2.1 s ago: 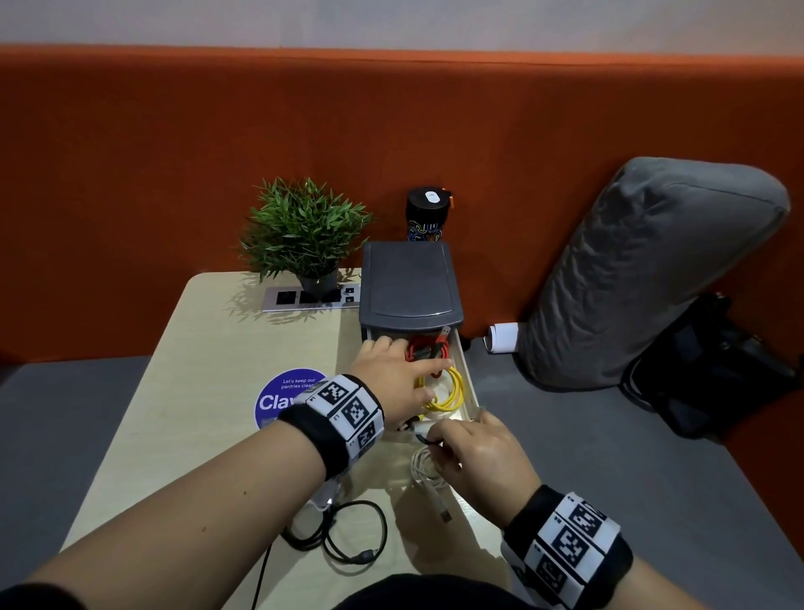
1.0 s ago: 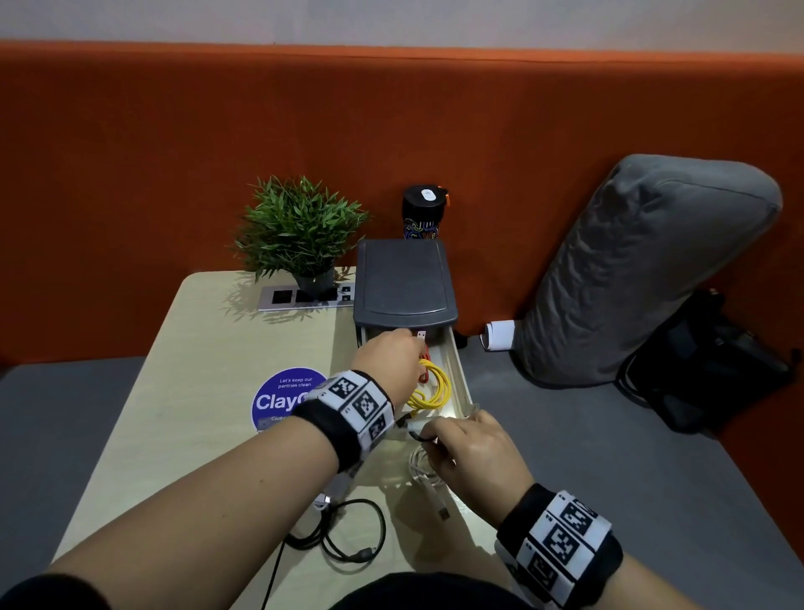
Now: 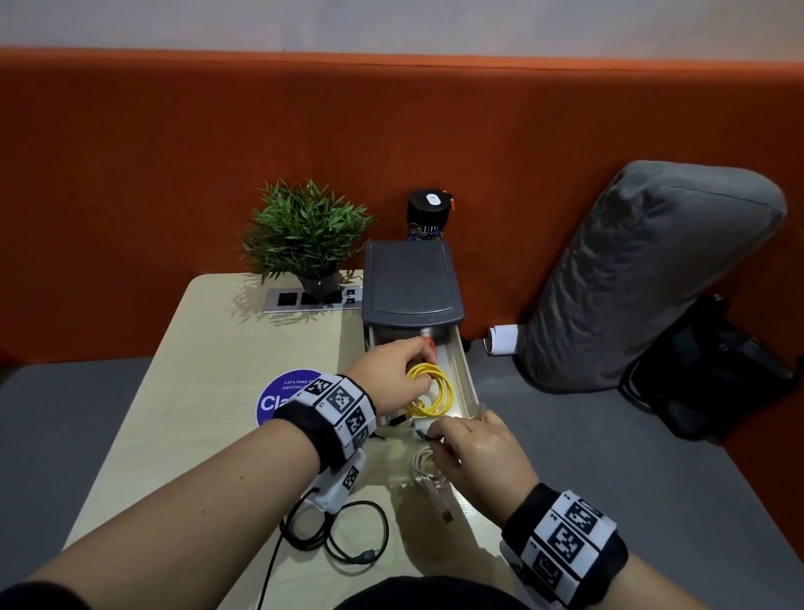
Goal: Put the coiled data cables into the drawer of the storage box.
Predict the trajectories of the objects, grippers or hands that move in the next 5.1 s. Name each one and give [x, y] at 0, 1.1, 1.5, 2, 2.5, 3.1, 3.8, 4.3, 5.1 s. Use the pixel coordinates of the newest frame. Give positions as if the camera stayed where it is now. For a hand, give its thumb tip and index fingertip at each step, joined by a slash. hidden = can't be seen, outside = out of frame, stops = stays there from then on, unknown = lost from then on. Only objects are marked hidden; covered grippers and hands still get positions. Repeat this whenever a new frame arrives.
clear top drawer: [425, 382] [425, 381] [423, 377] [415, 354] [413, 337] [414, 340] [415, 332] [415, 339] [415, 339]
red coiled cable: [428, 345] [411, 343] [411, 343] hidden hidden hidden hidden hidden hidden
yellow coiled cable: [430, 390] [428, 396] [404, 337] [404, 337] [404, 337] [404, 337] hidden hidden hidden
left hand: [428, 377]/[438, 365] [422, 381]/[426, 370] [417, 392]/[415, 385] [404, 367]/[403, 325] [358, 353]/[397, 307] [372, 365]/[402, 324] [365, 356]/[393, 305] [368, 363]/[397, 314] [357, 359]/[396, 323]
right hand: [435, 437]/[436, 442] [435, 436]/[440, 446] [435, 434]/[436, 440] [420, 394]/[421, 392] [422, 362]/[412, 352] [428, 367]/[414, 359] [428, 369]/[409, 348] [429, 385]/[411, 345] [429, 391]/[411, 360]

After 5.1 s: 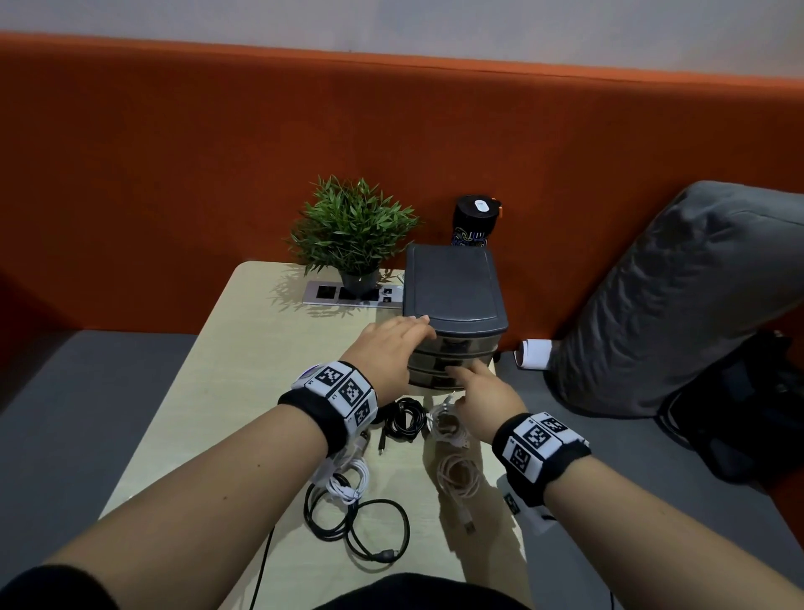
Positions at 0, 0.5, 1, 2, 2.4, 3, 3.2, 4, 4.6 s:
clear middle drawer: [450, 363] [451, 365] [453, 397] [455, 408] stops
black bundled cable: [381, 413] [381, 413] [381, 413] [369, 380] [417, 364] [450, 398] [453, 419] [456, 375] [448, 375]
black tightly coiled cable: [404, 419] [404, 419] [404, 419] [399, 455] [408, 441] [488, 399] [488, 399] [471, 408] [469, 432]
left hand: [396, 359]/[436, 327] [396, 370]/[436, 325] [362, 351]/[405, 343] [365, 411]/[377, 407] [406, 390]/[418, 396] [423, 406]/[440, 420] [424, 415]/[444, 434] [441, 392]/[459, 384] [429, 400]/[451, 386]
right hand: [462, 399]/[446, 365] [463, 418]/[449, 381] [460, 465]/[445, 435] [409, 484]/[399, 484] [432, 468]/[421, 475] [509, 426]/[499, 426] [509, 426]/[499, 426] [492, 436]/[485, 431] [484, 464]/[476, 462]

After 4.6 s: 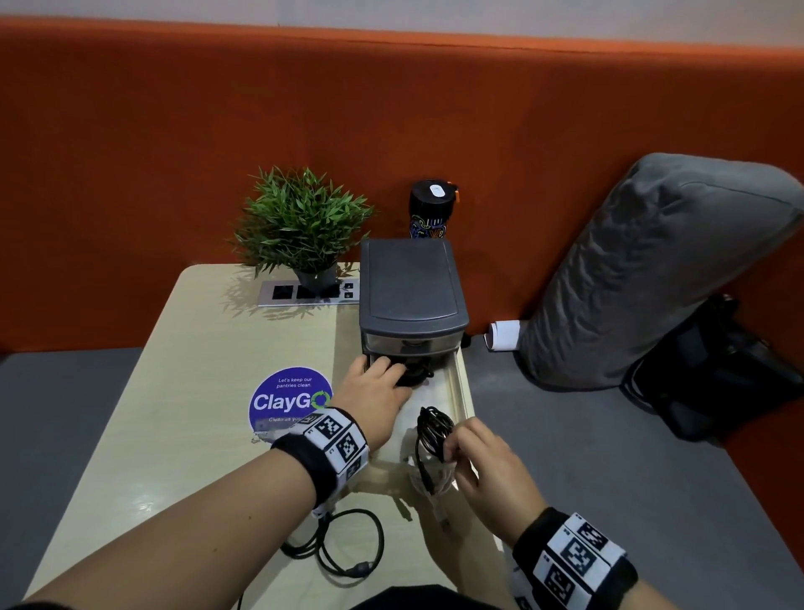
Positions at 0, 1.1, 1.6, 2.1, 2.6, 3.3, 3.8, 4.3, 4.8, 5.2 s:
black tightly coiled cable: [435, 431] [390, 414] [386, 421] stops
black loosely looped cable: [337, 542] [337, 542] [337, 542] [330, 549] [321, 488] [335, 398] [349, 360] [331, 340] [309, 322] [293, 316]
left hand: [394, 399]/[417, 382] [365, 415]/[385, 363] [284, 456]/[303, 465] [296, 561]/[297, 538] [280, 480]/[286, 475] [279, 377]/[289, 399] [307, 331]/[311, 360] [303, 286]/[319, 316] [275, 265]/[298, 292] [240, 257]/[261, 293]
right hand: [453, 461]/[444, 462] [429, 479]/[417, 466] [394, 496]/[376, 506] [365, 574]/[366, 552] [362, 477]/[346, 468] [405, 367]/[393, 338] [398, 325]/[399, 257] [396, 303]/[377, 297] [406, 311]/[388, 315] [428, 352]/[392, 354]

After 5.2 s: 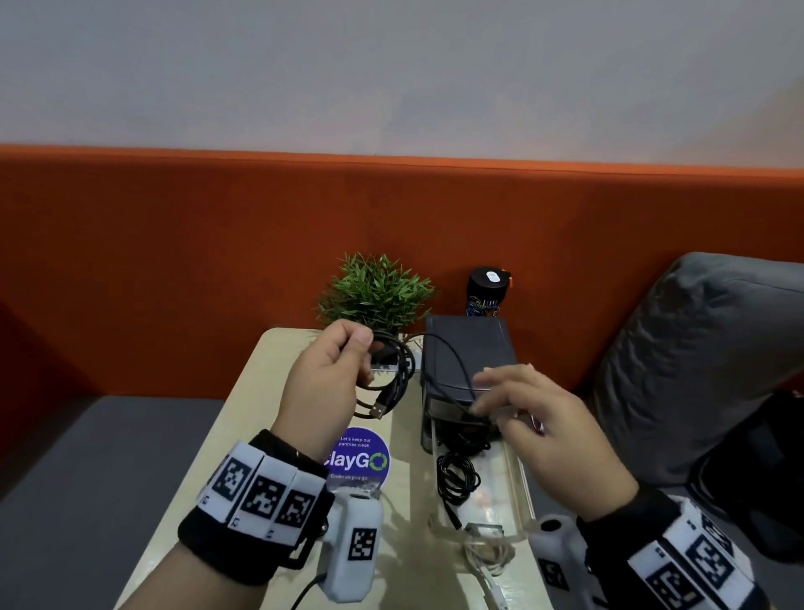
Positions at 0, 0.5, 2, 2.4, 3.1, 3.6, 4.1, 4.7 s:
black loosely looped cable: [400, 374] [434, 415] [423, 416] [409, 382] [403, 375] [414, 365] [418, 362] [435, 376]
left hand: [361, 326]/[375, 354] [432, 397]/[432, 402] [402, 406]/[419, 422] [412, 383]/[427, 404] [376, 374]/[397, 372] [392, 371]/[410, 381] [393, 354]/[417, 361] [404, 371]/[418, 378]
right hand: [503, 414]/[474, 412] [467, 374]/[451, 369] [443, 367]/[459, 395] [399, 420]/[398, 443] [429, 415]/[418, 425] [430, 385]/[426, 363] [433, 372]/[419, 395] [428, 426]/[434, 392]

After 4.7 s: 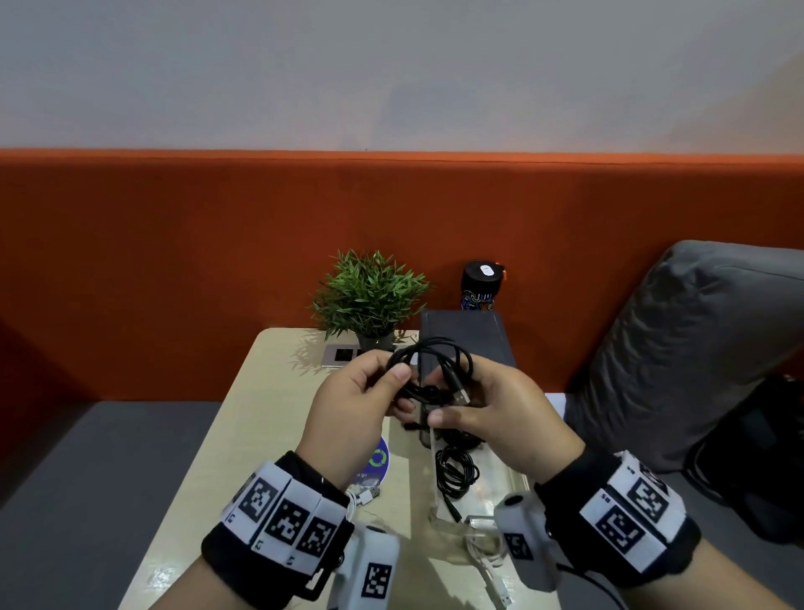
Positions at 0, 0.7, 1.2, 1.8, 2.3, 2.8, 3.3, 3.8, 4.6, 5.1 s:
clear middle drawer: [480, 484] [480, 484] [480, 484] [480, 484] [480, 484] [480, 484] [480, 484] [480, 484] [480, 470] [477, 462]
black loosely looped cable: [430, 371] [424, 352] [430, 352] [444, 367] [460, 422] [495, 471] [487, 480] [469, 465] [491, 466] [491, 466]
left hand: [400, 367]/[414, 373] [396, 354]/[419, 368] [398, 345]/[413, 342] [421, 361]/[432, 341] [441, 394]/[458, 399] [443, 507]/[455, 484] [459, 530]/[465, 473] [466, 516]/[466, 464] [460, 516]/[465, 449] [467, 501]/[462, 444]
right hand: [425, 420]/[429, 386] [420, 387]/[418, 347] [423, 400]/[417, 365] [439, 376]/[433, 363] [482, 412]/[473, 400] [519, 466]/[519, 460] [492, 479]/[502, 485] [471, 468]/[477, 452] [495, 523]/[483, 406] [488, 507]/[474, 384]

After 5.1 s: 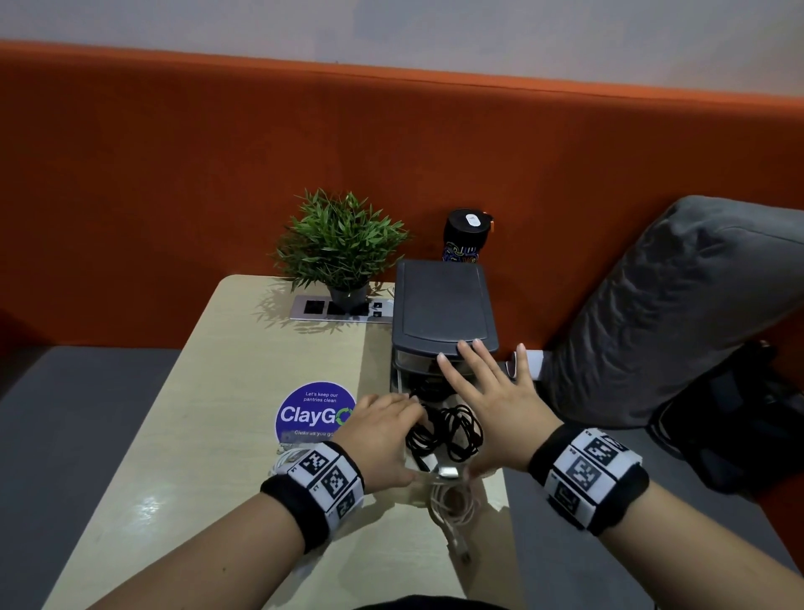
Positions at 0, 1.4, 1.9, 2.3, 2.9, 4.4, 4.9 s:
clear middle drawer: [446, 430] [439, 394] stops
clear bottom drawer: hidden [436, 410] [436, 410] [433, 410] [435, 409] [437, 470] [437, 470]
white coiled USB cable: [291, 462] hidden [315, 466] [298, 472] [298, 497] [429, 417] [416, 415]
off-white coiled cable: [452, 499] [452, 499] [452, 499] [452, 499] [452, 499] [445, 589] [447, 462]
white coiled cable: hidden [435, 446] [415, 454] [379, 453] stops
pale bluish-white coiled cable: hidden hidden [424, 465] [393, 555] stops
left hand: [433, 468]/[432, 410] [401, 387]/[391, 346] [325, 483]/[326, 455] [303, 493]/[298, 464] [301, 520]/[294, 509] [404, 415]/[413, 415] [387, 478]/[390, 477]
right hand: [455, 475]/[448, 349] [486, 439]/[463, 430] [449, 479]/[432, 457] [451, 449]/[440, 403] [435, 454]/[437, 407] [455, 567]/[448, 554] [460, 464]/[466, 466]

